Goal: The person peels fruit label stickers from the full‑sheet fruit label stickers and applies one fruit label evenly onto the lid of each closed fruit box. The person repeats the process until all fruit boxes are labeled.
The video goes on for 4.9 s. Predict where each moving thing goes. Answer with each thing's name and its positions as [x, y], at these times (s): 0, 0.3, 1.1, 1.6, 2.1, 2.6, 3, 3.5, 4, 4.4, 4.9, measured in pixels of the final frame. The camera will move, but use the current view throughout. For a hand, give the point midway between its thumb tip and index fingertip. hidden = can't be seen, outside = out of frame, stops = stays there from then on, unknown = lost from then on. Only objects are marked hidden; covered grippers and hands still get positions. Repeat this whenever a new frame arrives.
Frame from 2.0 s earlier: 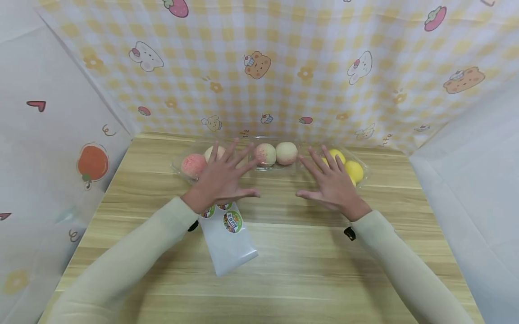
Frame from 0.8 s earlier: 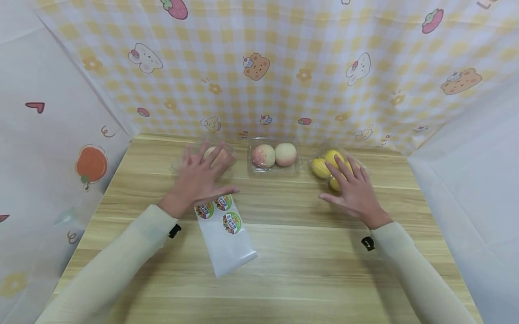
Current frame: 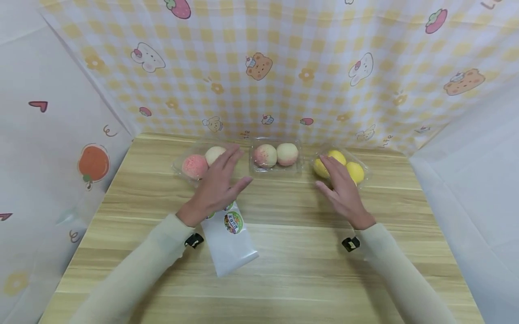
clear plastic box of two peaches: [276, 156] [276, 156] [276, 156] [276, 155] [275, 155] [275, 156] [275, 158] [276, 160] [275, 163] [275, 165] [276, 167]
right hand: [316, 168] [309, 170] [304, 167] [303, 163] [304, 159] [303, 161] [302, 164] [302, 168] [302, 171] stops

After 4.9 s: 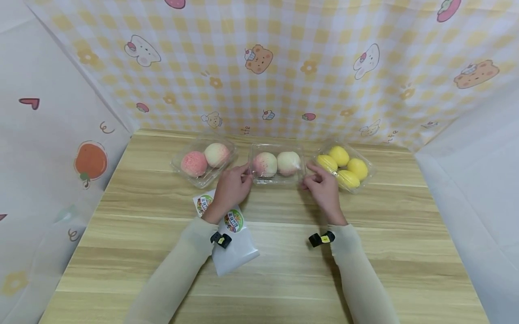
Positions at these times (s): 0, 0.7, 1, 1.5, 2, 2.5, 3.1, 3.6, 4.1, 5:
clear plastic box of two peaches: [277, 165] [276, 170] [277, 173] [277, 176] [278, 180] stops
left hand: [247, 168] [248, 176] [248, 179] [248, 183] [248, 187] [248, 187] [223, 199] [200, 200] [203, 204] [207, 211]
right hand: [304, 171] [305, 178] [306, 181] [306, 186] [308, 190] [308, 191] [310, 188] stops

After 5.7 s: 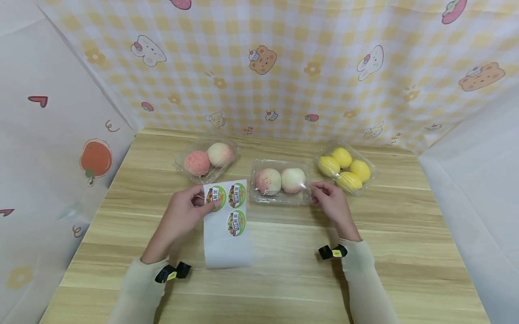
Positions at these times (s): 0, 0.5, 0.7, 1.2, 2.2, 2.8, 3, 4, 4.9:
white sticker backing sheet: [226, 224] [237, 206] [248, 203] [270, 201] [273, 206] stops
round fruit label sticker: [215, 197] [230, 187] [241, 184] [263, 182] [278, 187] [281, 189] [281, 190] [280, 193] [280, 194]
left hand: [212, 203] [229, 187] [241, 183] [264, 181] [279, 185] [282, 188] [282, 189] [277, 188] [276, 187]
right hand: [309, 187] [310, 188] [310, 187] [310, 187] [284, 180] stops

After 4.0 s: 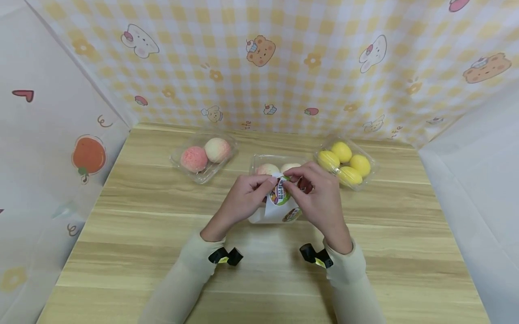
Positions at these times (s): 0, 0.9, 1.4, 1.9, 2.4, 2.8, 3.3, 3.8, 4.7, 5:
white sticker backing sheet: [274, 207] [273, 206] [271, 205] [270, 204] [267, 199] [268, 193] [268, 190] [270, 192] [243, 206] [235, 212]
left hand: [276, 185] [275, 184] [270, 185] [269, 188] [263, 184] [257, 181] [255, 178] [256, 179] [219, 196] [208, 202]
right hand: [282, 180] [285, 181] [282, 185] [282, 189] [282, 189] [284, 189] [286, 189] [290, 186] [297, 184] [297, 184]

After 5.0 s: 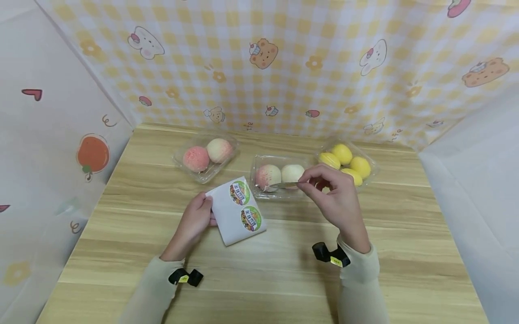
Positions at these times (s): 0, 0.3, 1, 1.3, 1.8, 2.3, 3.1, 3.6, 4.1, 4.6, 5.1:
white sticker backing sheet: [236, 212] [229, 214] [197, 215] [184, 210] [178, 204] [187, 212] [188, 201] stops
round fruit label sticker: [284, 184] [284, 184] [285, 183] [287, 181] [289, 179] [292, 176] [293, 174] [293, 171] [291, 169] [292, 165] [289, 165]
left hand: [209, 201] [201, 204] [159, 206] [143, 202] [129, 194] [137, 202] [157, 190] [227, 170] [265, 168] [273, 165] [273, 166]
right hand: [298, 184] [298, 183] [299, 182] [300, 179] [302, 178] [305, 175] [307, 173] [307, 173] [305, 171] [305, 169] [301, 168]

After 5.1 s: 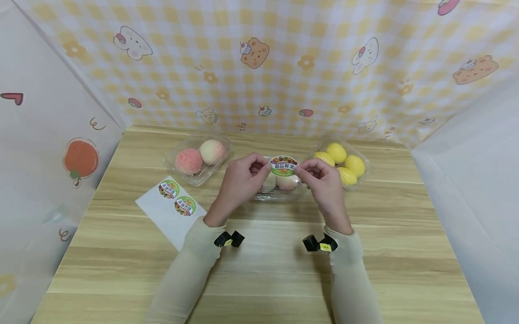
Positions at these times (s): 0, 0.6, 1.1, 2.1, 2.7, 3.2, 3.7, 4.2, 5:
round fruit label sticker: [283, 166] [279, 168] [280, 172] [279, 174] stops
left hand: [266, 167] [266, 168] [265, 173] [265, 177] stops
right hand: [295, 169] [291, 170] [286, 170] [284, 172] [283, 173] [280, 175] stops

